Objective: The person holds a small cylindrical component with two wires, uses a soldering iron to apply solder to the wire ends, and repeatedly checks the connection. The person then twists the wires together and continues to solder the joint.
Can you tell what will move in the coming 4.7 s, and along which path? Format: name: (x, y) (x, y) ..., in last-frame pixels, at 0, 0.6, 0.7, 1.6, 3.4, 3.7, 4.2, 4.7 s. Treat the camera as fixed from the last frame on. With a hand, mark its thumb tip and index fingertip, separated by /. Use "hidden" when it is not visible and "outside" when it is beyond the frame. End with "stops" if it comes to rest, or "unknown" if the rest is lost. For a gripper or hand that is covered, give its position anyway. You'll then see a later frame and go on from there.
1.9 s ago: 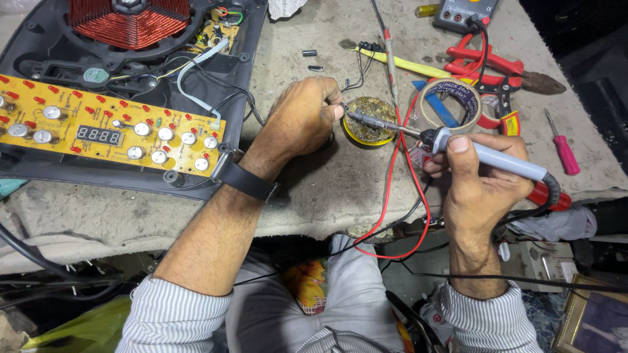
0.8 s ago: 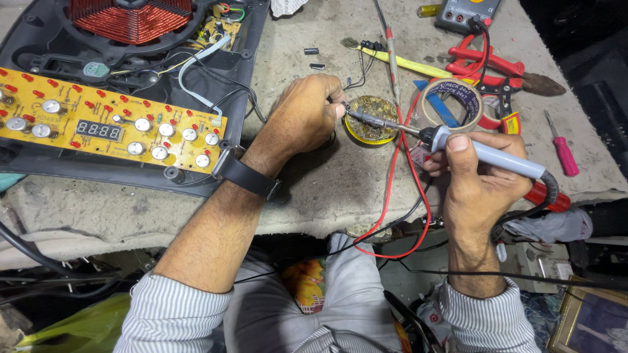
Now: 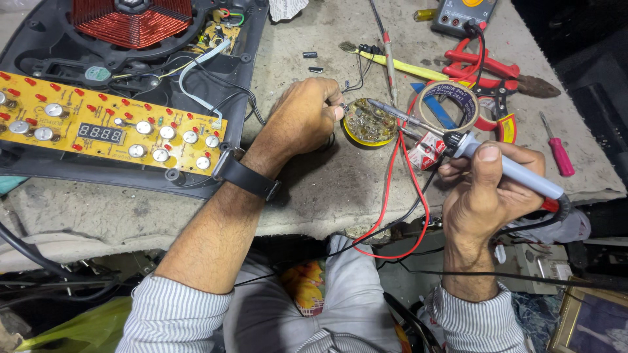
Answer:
grey-blue soldering iron: (467, 147) (468, 144) (468, 144) (399, 67) hidden outside (567, 238) (533, 218)
small cylindrical component with two black wires: (343, 106) (344, 97) (345, 95) (365, 107) (357, 99) (342, 97) (344, 95) (356, 87)
left hand: (342, 112)/(338, 104) (345, 103)/(340, 103) (351, 100)/(346, 104) (374, 107)/(370, 114) (363, 96)/(366, 99) (335, 102)/(341, 102) (342, 100)/(345, 98) (364, 83)/(367, 87)
right hand: (491, 148)/(492, 154) (492, 148)/(491, 150) (492, 149)/(493, 151) (380, 119)/(401, 74) outside outside (600, 241)/(567, 234) (522, 230)/(490, 228)

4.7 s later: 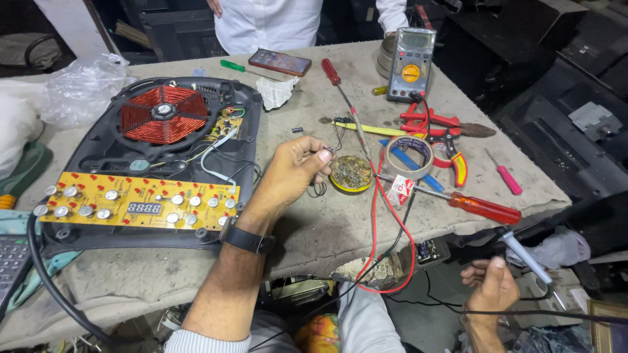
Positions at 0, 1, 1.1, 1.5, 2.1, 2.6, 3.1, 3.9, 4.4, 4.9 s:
small cylindrical component with two black wires: (330, 150) (319, 136) (322, 137) (326, 140) (322, 137) (315, 134) (319, 135) stops
left hand: (335, 146)/(339, 149) (317, 138)/(326, 141) (319, 139)/(327, 145) (322, 141)/(332, 150) (315, 137)/(327, 148) (307, 129)/(323, 140) (311, 131)/(324, 144) (313, 133)/(319, 131) (312, 131)/(321, 131) (313, 133)/(324, 134)
right hand: (504, 254)/(478, 258) (332, 133)/(318, 116) (336, 138)/(321, 124) (334, 138)/(329, 133) (330, 137)/(327, 128) (321, 144)/(324, 134) (326, 138)/(327, 134) (328, 137)/(331, 133) stops

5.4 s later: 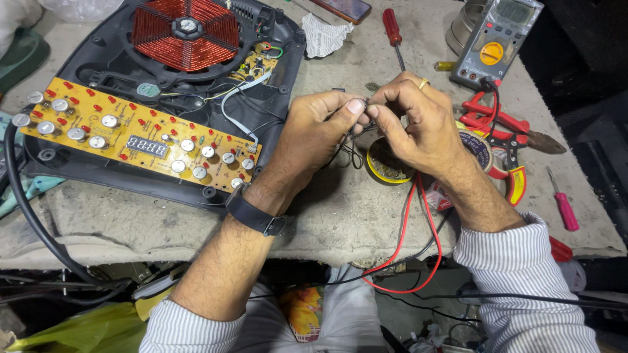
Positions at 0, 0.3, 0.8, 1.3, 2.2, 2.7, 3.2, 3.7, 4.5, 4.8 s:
left hand: (359, 104)/(369, 108) (362, 106)/(364, 121) (366, 109)/(372, 77) (366, 112)/(370, 88) (361, 111)/(363, 84) (362, 109)/(366, 86) (364, 117)/(378, 100) stops
right hand: (374, 109)/(379, 104) (374, 110)/(381, 104) (377, 105)/(384, 101) (376, 105)/(381, 102) (376, 105)/(377, 88) (379, 102)/(378, 89) (378, 112)/(375, 98) (379, 113)/(376, 106) (377, 111)/(375, 100) (375, 110)/(373, 99)

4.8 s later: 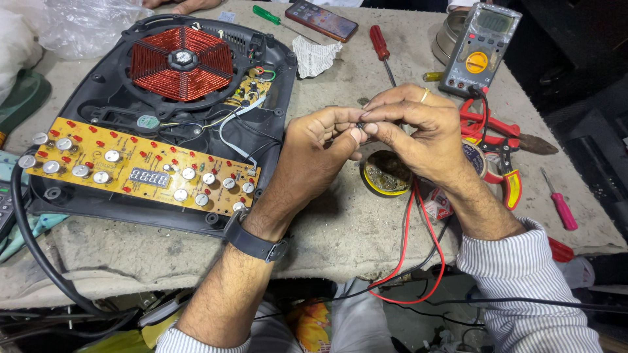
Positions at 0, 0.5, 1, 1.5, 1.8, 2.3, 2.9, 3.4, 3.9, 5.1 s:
grey-blue soldering iron: hidden hidden hidden (545, 274) (561, 286) (571, 299) (454, 226) (450, 223) (448, 222) (505, 224)
small cylindrical component with two black wires: (361, 125) (359, 124) (353, 124) (354, 124) (352, 123) (357, 129) (365, 135) stops
left hand: (362, 133)/(370, 116) (357, 132)/(364, 116) (352, 131)/(359, 116) (356, 132)/(361, 116) (355, 131)/(361, 117) (358, 137)/(364, 123) (359, 140)/(366, 126) (360, 139)/(368, 127) stops
right hand: (370, 127)/(368, 116) (371, 123)/(374, 111) (601, 225)/(614, 223) (584, 311)/(550, 293) (600, 297)/(569, 281) (582, 321)/(583, 301) (450, 236)/(472, 227) (446, 231)/(470, 220) (447, 231)/(469, 223) (524, 235)/(521, 229)

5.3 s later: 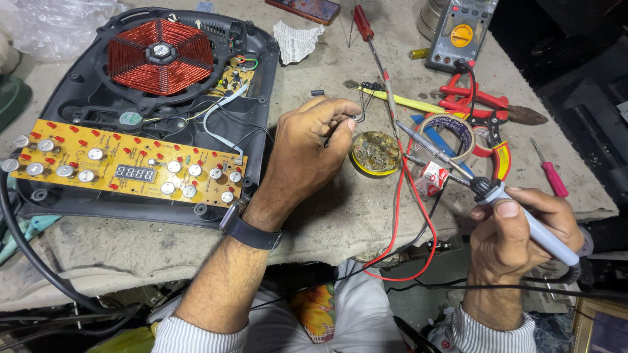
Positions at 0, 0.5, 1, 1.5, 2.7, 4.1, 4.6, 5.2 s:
grey-blue soldering iron: (496, 194) (557, 229) outside (533, 244) hidden hidden hidden hidden
small cylindrical component with two black wires: (352, 118) (352, 117) (339, 123) (351, 121) (368, 131) (373, 131) stops
left hand: (349, 122)/(355, 111) (349, 122)/(355, 109) (337, 130)/(339, 118) (351, 125)/(356, 112) (359, 136)/(357, 107) (364, 134)/(371, 123) (361, 134)/(364, 127) (362, 132)/(368, 120)
right hand: (513, 203)/(514, 198) (573, 249)/(575, 240) outside (537, 243)/(532, 242) (377, 127)/(371, 127) (386, 125)/(374, 131) (383, 125)/(371, 134) (389, 124)/(376, 129)

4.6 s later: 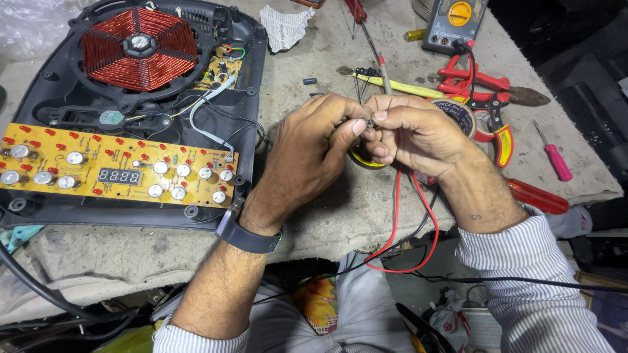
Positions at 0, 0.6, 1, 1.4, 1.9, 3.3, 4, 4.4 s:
small cylindrical component with two black wires: (370, 123) (373, 119) (371, 117) (369, 118) (363, 121) (357, 122) stops
left hand: (360, 125)/(363, 116) (360, 122)/(367, 109) (359, 120)/(361, 108) (361, 122)/(360, 114) (352, 119)/(344, 117) (350, 124)/(337, 120) (344, 116)/(342, 107) (352, 126)/(354, 117)
right hand: (382, 113)/(370, 123) (389, 112)/(375, 118) (384, 109)/(373, 116) (379, 110)/(369, 121) (373, 111)/(367, 120) (363, 115)/(359, 124) (367, 112)/(365, 121) (368, 111)/(364, 120)

